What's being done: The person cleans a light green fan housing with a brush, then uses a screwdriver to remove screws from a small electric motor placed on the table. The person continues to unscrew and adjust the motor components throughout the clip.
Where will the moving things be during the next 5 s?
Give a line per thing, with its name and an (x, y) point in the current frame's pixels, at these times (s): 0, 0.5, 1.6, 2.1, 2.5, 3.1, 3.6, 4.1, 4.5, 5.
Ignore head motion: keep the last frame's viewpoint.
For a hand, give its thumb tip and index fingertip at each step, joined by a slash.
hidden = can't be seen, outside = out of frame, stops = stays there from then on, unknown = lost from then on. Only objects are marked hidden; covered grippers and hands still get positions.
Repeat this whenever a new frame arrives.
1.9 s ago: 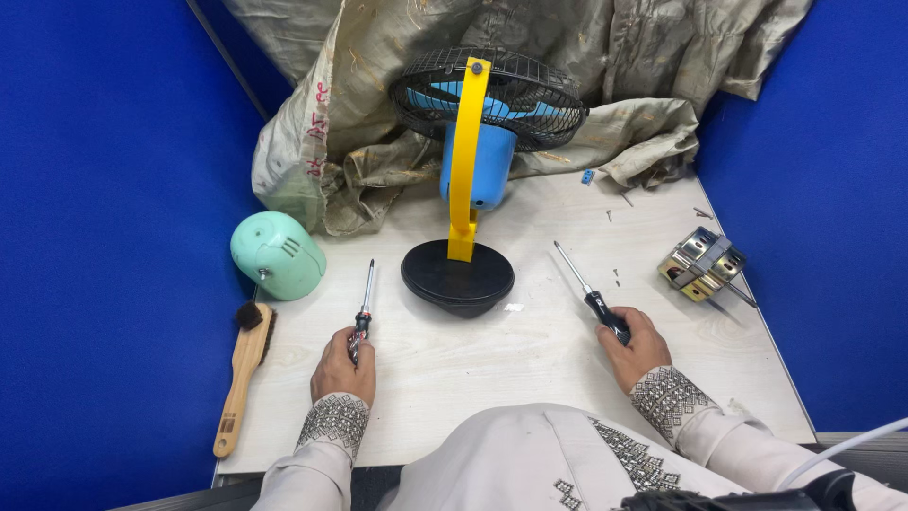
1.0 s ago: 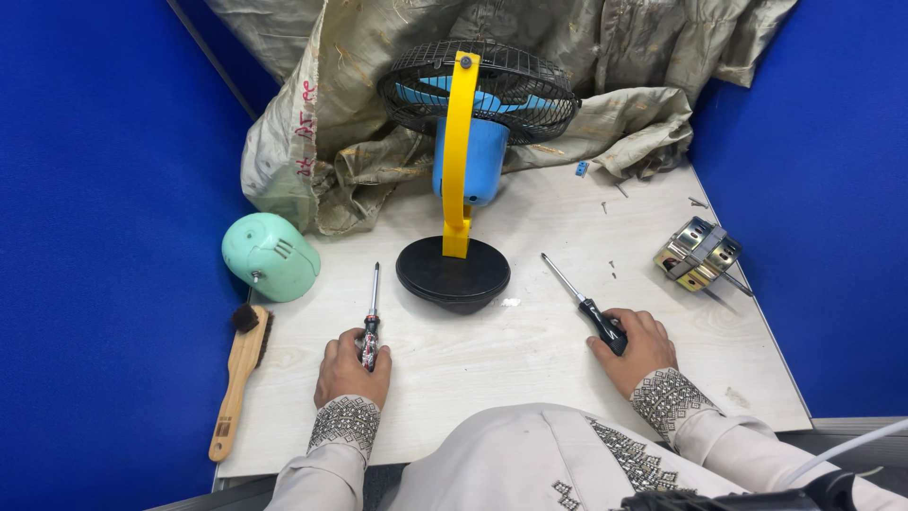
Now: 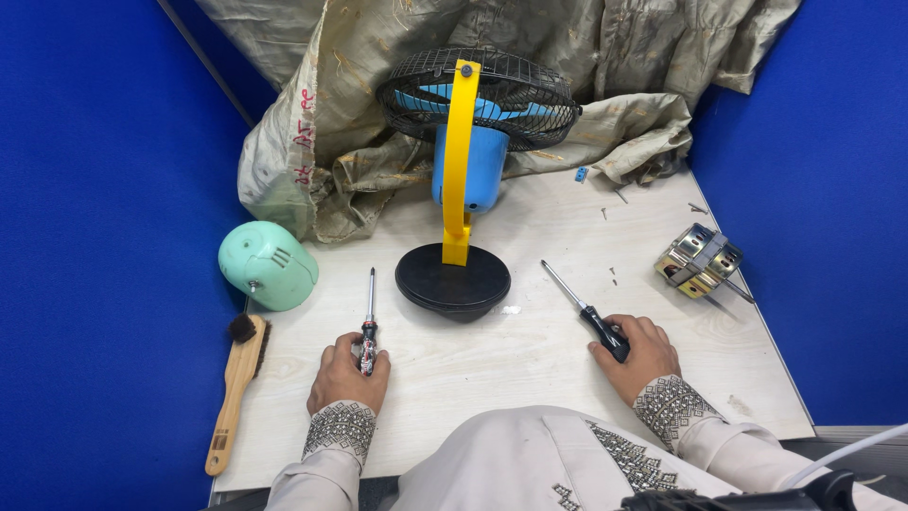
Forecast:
light green fan housing: (268, 265) (268, 265) (268, 265) (268, 265) (268, 265) (268, 265) (268, 265) (273, 253) (344, 268) (390, 300)
wooden brush: (237, 389) (237, 389) (237, 389) (237, 389) (233, 370) (283, 354) (454, 294) (472, 297) (465, 272) (458, 309)
left hand: (384, 357)/(359, 339) (384, 359)/(356, 340) (385, 349)/(355, 325) (336, 336)/(296, 319) (284, 365)/(245, 324) (297, 345)/(197, 312) (407, 269)/(323, 239) (298, 253)/(209, 229) (267, 285)/(341, 273) (317, 279)/(377, 271)
right hand: (593, 347)/(608, 323) (591, 348)/(606, 326) (584, 344)/(604, 315) (585, 349)/(603, 314) (586, 349)/(604, 315) (561, 313)/(566, 289) (482, 339)/(470, 331) (501, 328)/(487, 343) (511, 320)/(495, 291) (513, 349)/(483, 303)

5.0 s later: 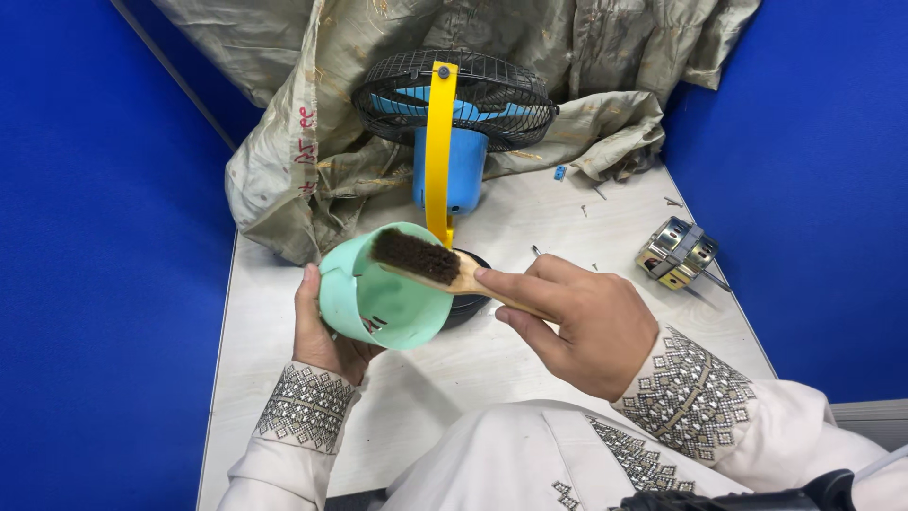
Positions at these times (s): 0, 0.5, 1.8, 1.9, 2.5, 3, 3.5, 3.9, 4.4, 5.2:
light green fan housing: (384, 288) (406, 274) (419, 252) (407, 247) (433, 223) (399, 241) (387, 232) (373, 220) (409, 221) (405, 238)
wooden brush: (460, 277) (480, 329) (512, 276) (501, 280) (532, 215) (493, 242) (477, 280) (502, 259) (511, 201) (488, 275)
left hand: (312, 265)/(370, 261) (346, 246)/(375, 244) (352, 236)/(398, 242) (337, 236)/(394, 240) (396, 244)/(451, 247) (354, 241)/(415, 227) (340, 241)/(418, 224) (314, 229)/(406, 203) (363, 239)/(429, 228) (443, 274)/(403, 233)
right hand: (510, 323)/(480, 280) (500, 342)/(480, 319) (538, 312)/(524, 275) (542, 314)/(519, 281) (549, 277)/(546, 223) (512, 295)/(507, 247) (506, 326)/(500, 278) (524, 313)/(521, 265) (539, 255)/(526, 219) (543, 300)/(519, 263)

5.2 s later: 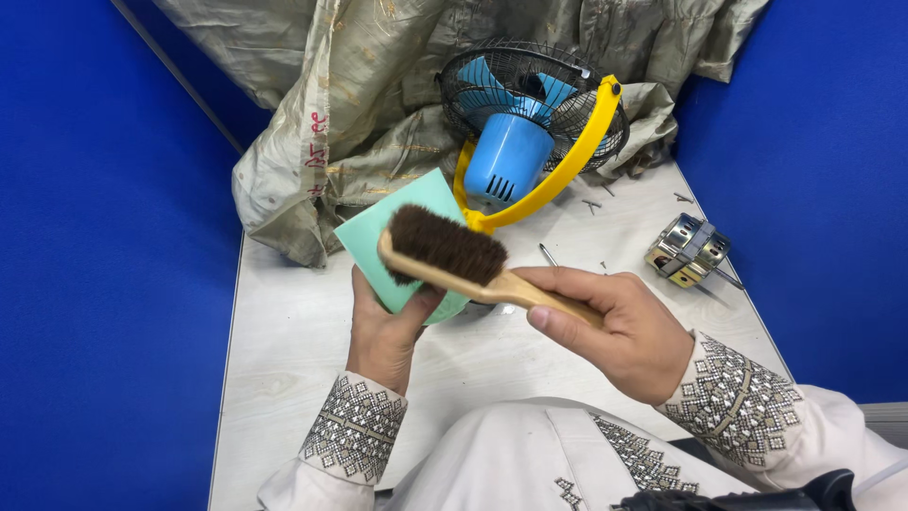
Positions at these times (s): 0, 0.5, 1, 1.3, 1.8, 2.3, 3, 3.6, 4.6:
light green fan housing: (403, 241) (417, 245) (406, 251) (347, 262) (271, 196) (284, 203) (281, 194) stops
wooden brush: (490, 282) (525, 268) (503, 291) (528, 233) (547, 266) (536, 262) (540, 264) (603, 292) (385, 274)
left hand: (443, 279)/(400, 236) (458, 313)/(364, 207) (443, 315)/(357, 214) (388, 310)/(293, 245) (295, 193)/(207, 180) (305, 222)/(228, 176) (291, 213)/(271, 146) (350, 229)/(338, 194) (398, 273)/(373, 257)
right hand: (545, 306)/(520, 268) (571, 298)/(544, 255) (551, 317)/(526, 277) (569, 286)/(552, 249) (566, 322)/(553, 286) (558, 323)/(546, 291) (560, 323)/(548, 292) (615, 351)/(606, 330) (596, 332)/(608, 299)

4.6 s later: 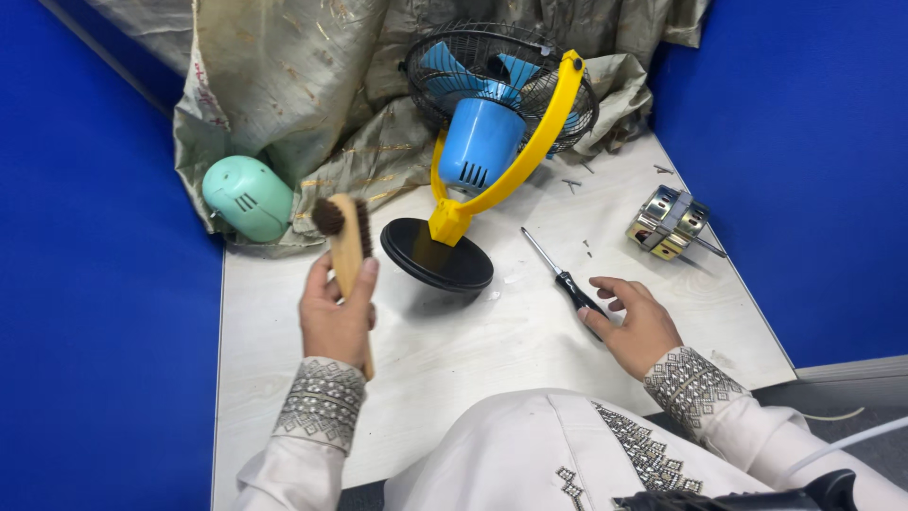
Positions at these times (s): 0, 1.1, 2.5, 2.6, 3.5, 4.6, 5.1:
wooden brush: (350, 273) (289, 281) (286, 298) stops
red and black patterned screwdriver: (340, 318) (340, 318) (420, 296) (407, 289) (597, 271) (690, 218) (639, 301)
black-handled screwdriver: (563, 280) (577, 296) (434, 292) (420, 285) (304, 333) (312, 291) (323, 295)
small metal electric motor: (668, 223) (668, 223) (668, 223) (668, 223) (668, 223) (656, 227) (608, 317)
left hand: (375, 270)/(351, 255) (293, 314)/(266, 271) (408, 273)/(441, 241) (401, 262)/(432, 232) (327, 306)/(268, 294) (337, 306)/(299, 270) (416, 280)/(375, 267)
right hand: (581, 316)/(593, 282) (588, 331)/(601, 310) (477, 326)/(465, 293) (467, 326)/(455, 300) (585, 276)/(575, 289) (653, 265)/(691, 202) (610, 361)/(628, 280)

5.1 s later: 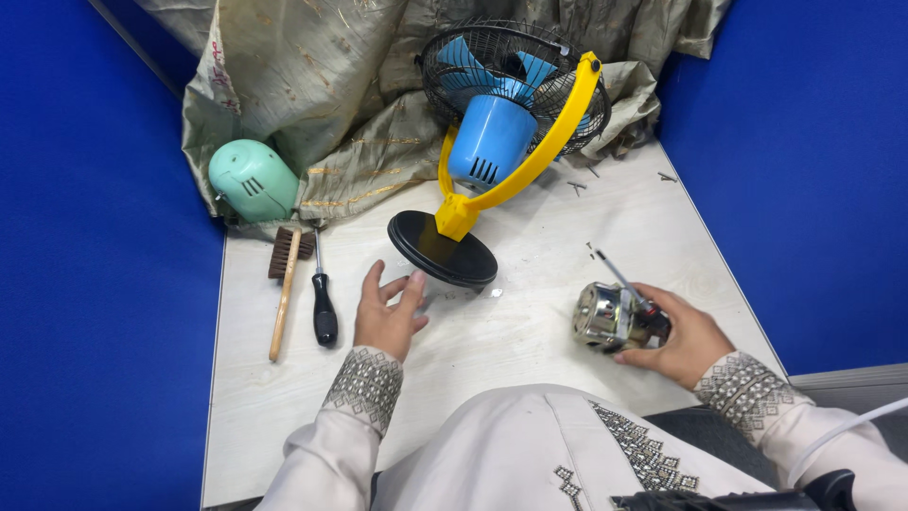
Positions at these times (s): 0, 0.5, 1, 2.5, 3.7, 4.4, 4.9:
red and black patterned screwdriver: (641, 302) (592, 323) (592, 323) (600, 370) (597, 356) stops
small metal electric motor: (610, 318) (573, 338) (570, 338) (503, 327) (527, 322) stops
left hand: (420, 276)/(378, 263) (441, 241)/(434, 238) (442, 247)/(416, 248) (507, 356)/(501, 291) (518, 344)/(496, 285) (515, 347)/(503, 287) (515, 346)/(503, 284)
right hand: (611, 362)/(630, 282) (573, 385)/(580, 299) (569, 386)/(575, 298) (601, 400)/(596, 360) (617, 363)/(603, 356) (622, 349)/(611, 361) (615, 355)/(605, 362)

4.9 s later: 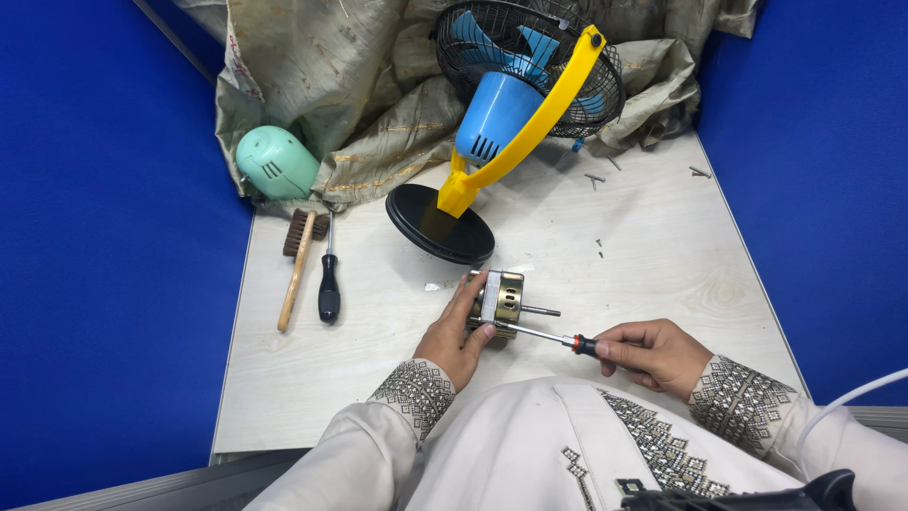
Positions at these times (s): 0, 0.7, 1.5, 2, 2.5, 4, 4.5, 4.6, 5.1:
red and black patterned screwdriver: (582, 343) (578, 337) (585, 341) (589, 336) (593, 325) stops
right hand: (600, 347)/(592, 354) (599, 356)/(595, 331) (606, 361)/(599, 343) (613, 340)/(610, 340) (619, 335)/(612, 320) (612, 352)/(614, 310) (614, 346)/(618, 319) stops

